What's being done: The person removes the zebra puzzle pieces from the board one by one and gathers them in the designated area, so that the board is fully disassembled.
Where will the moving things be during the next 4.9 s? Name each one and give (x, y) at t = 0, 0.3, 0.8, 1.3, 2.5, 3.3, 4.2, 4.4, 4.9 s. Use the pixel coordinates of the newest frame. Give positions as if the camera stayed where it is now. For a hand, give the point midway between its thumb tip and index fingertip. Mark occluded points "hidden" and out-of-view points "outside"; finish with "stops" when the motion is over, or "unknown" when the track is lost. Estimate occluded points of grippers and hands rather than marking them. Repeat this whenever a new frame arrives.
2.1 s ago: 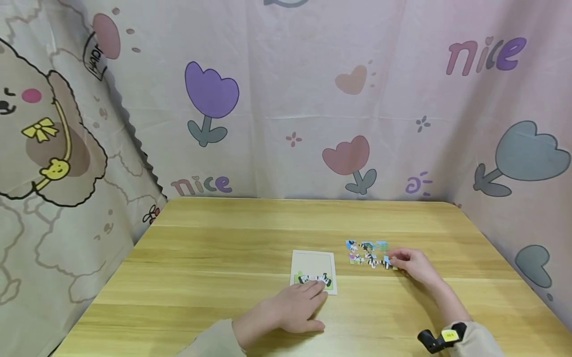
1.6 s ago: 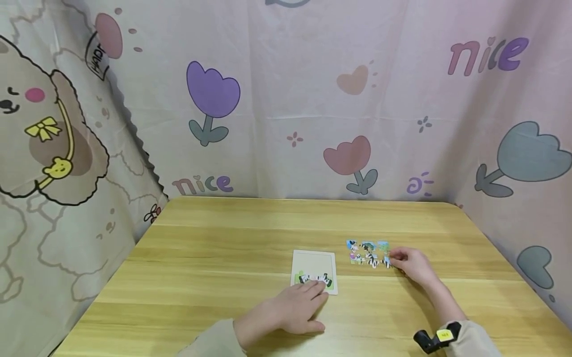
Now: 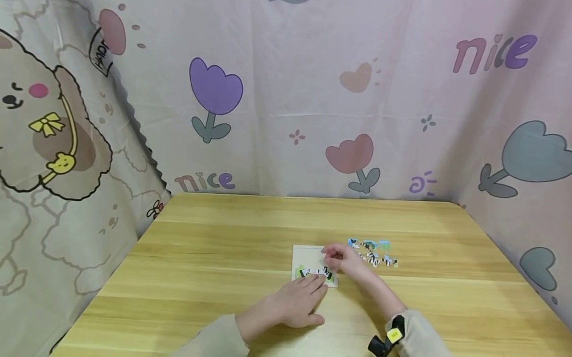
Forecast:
green corner puzzle piece with black hoof: (302, 272) (302, 272) (302, 272) (303, 270) (305, 269) (337, 253) (362, 274) (361, 274) (358, 271)
left hand: (322, 307) (312, 307) (296, 303) stops
right hand: (320, 259) (317, 264) (306, 267) (299, 274) (301, 267) (334, 251) (357, 271) (356, 271) (349, 264)

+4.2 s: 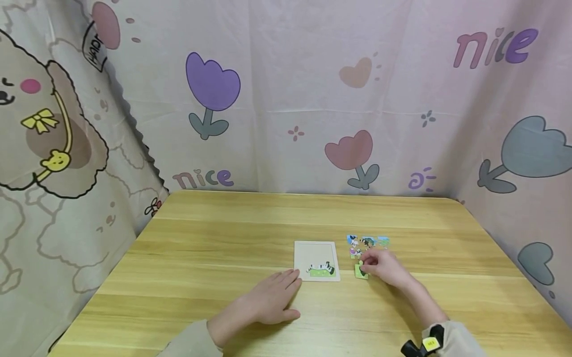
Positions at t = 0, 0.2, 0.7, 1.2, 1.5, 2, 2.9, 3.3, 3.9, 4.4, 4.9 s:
grass and zebra legs edge puzzle piece: (317, 271) (317, 271) (317, 271) (317, 271) (317, 271) (316, 270) (322, 265) (348, 260) (377, 271) stops
right hand: (356, 268) (355, 268) (348, 261) (319, 266) (315, 274) (317, 274) (323, 267) (349, 262) (375, 271) stops

